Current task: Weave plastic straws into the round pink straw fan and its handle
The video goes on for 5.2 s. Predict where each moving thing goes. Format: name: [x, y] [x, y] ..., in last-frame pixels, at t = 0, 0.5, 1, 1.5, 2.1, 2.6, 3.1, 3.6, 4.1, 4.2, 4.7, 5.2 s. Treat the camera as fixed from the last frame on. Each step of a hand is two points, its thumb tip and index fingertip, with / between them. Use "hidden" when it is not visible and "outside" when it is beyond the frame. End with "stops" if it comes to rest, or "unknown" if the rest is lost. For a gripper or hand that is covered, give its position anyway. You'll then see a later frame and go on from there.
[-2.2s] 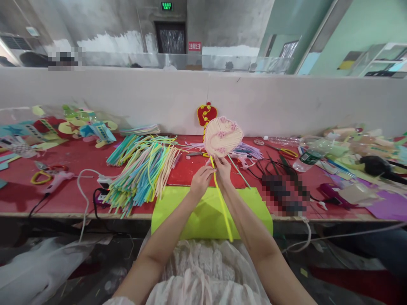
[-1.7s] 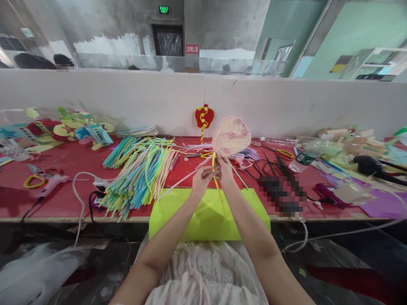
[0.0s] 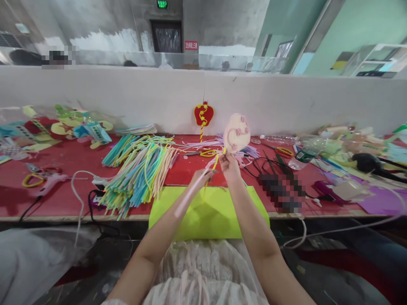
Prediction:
round pink woven fan with handle: [237, 134] [239, 129] [244, 133] [247, 132] [238, 137] [245, 134] [239, 137] [251, 137] [240, 137] [240, 137] [235, 136] [245, 137]
yellow pipe-cleaner straw: [212, 170] [206, 163] [209, 172] [205, 171] [200, 159] [206, 163] [201, 156] [207, 169] [192, 153] [192, 151] [195, 153] [201, 168]
left hand: [215, 172]/[216, 175] [201, 164]/[202, 163] [210, 179]/[210, 177] [205, 176]/[205, 174] [192, 165]/[194, 159] [205, 168]/[208, 165] [179, 158]/[181, 155] [199, 173]/[204, 172] [179, 157]/[185, 155] [174, 155]/[180, 153] [172, 160]/[174, 157] [184, 168]/[186, 169]

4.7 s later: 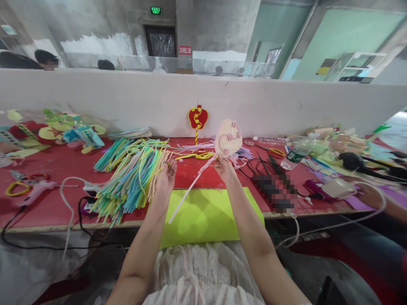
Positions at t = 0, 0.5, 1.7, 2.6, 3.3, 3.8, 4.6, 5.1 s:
round pink woven fan with handle: [228, 139] [238, 140] [203, 163] stops
yellow pipe-cleaner straw: [189, 156] [196, 170] [191, 160] [202, 164] stops
left hand: [167, 163]/[169, 160] [179, 172]/[181, 172] [169, 169]/[170, 168] [189, 166]/[192, 166] [187, 168]/[193, 166] [181, 166]/[187, 165] [184, 168]/[190, 166] [185, 168]/[190, 167]
right hand: [218, 156]/[219, 156] [224, 152]/[224, 152] [207, 173]/[206, 172] [205, 166]/[200, 163] [222, 154]/[217, 160] [227, 154]/[223, 160] [228, 155]/[225, 154] [226, 158]/[228, 153]

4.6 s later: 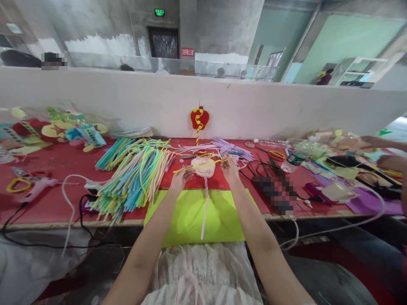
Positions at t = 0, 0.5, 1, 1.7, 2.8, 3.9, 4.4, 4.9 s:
yellow pipe-cleaner straw: [201, 165] [202, 165] [203, 167] [204, 167] [205, 165] [201, 157] [212, 151] [222, 146]
left hand: [185, 168]/[191, 167] [186, 168]/[191, 167] [187, 169]/[192, 169] [188, 169]/[193, 169] [188, 169]/[193, 170] [183, 168]/[184, 161] [183, 167]/[187, 163] [189, 169]/[192, 169]
right hand: [229, 156]/[226, 155] [227, 159]/[229, 154] [231, 158]/[227, 157] [233, 157]/[228, 156] [235, 154]/[235, 151] [229, 157]/[229, 158] unknown

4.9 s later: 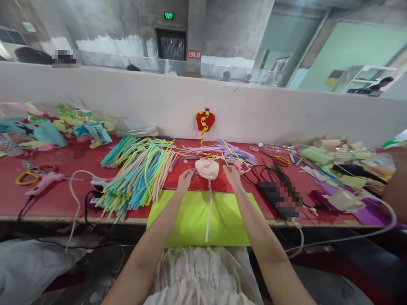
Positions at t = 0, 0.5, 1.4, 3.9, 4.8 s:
round pink woven fan with handle: [207, 168] [207, 167] [194, 162] [227, 147] [228, 146]
left hand: [194, 170]/[196, 170] [196, 173]/[199, 173] [193, 170]/[193, 170] [210, 186]/[210, 183] [207, 180]/[209, 183]

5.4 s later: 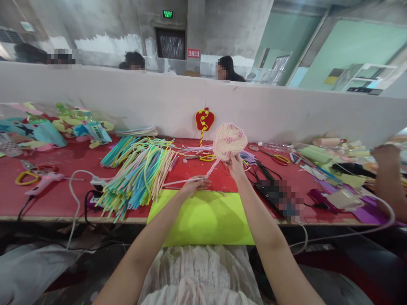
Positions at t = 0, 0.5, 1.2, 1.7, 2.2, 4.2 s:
round pink woven fan with handle: [230, 141] [226, 143] [217, 154] [217, 160] [208, 164] [206, 165]
left hand: [205, 180]/[208, 178] [207, 187]/[211, 183] [204, 180]/[205, 181] [207, 182]/[206, 184] [203, 182]/[202, 183] [168, 166]/[167, 166]
right hand: [231, 153]/[231, 152] [228, 154]/[225, 155] [215, 162]/[213, 163] [219, 168]/[218, 165] [209, 169]/[211, 164] [215, 169]/[215, 168]

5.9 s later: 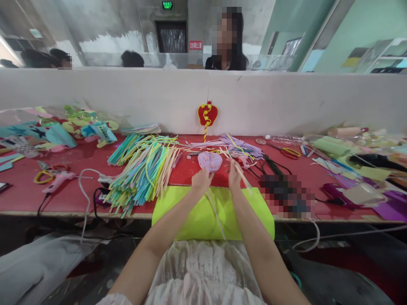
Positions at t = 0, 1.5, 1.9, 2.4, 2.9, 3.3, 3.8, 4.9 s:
round pink woven fan with handle: [210, 161] [204, 149] [203, 144] [206, 142] [204, 143] [215, 144] stops
pale peach pipe-cleaner straw: [240, 173] [229, 163] [230, 163] [232, 165] [232, 163] [242, 159] [243, 158] [247, 166]
left hand: [213, 174]/[207, 173] [204, 167]/[202, 172] [204, 167]/[204, 171] [206, 167]/[205, 172] [205, 167]/[206, 171] [205, 167]/[203, 171] [203, 165]/[204, 170] [202, 165]/[202, 170]
right hand: [233, 163]/[228, 160] [232, 161]/[227, 161] [229, 162]/[223, 162] [229, 161]/[224, 161] [234, 161]/[228, 162] [240, 157]/[234, 158] [240, 155]/[233, 157] [220, 163]/[218, 163]

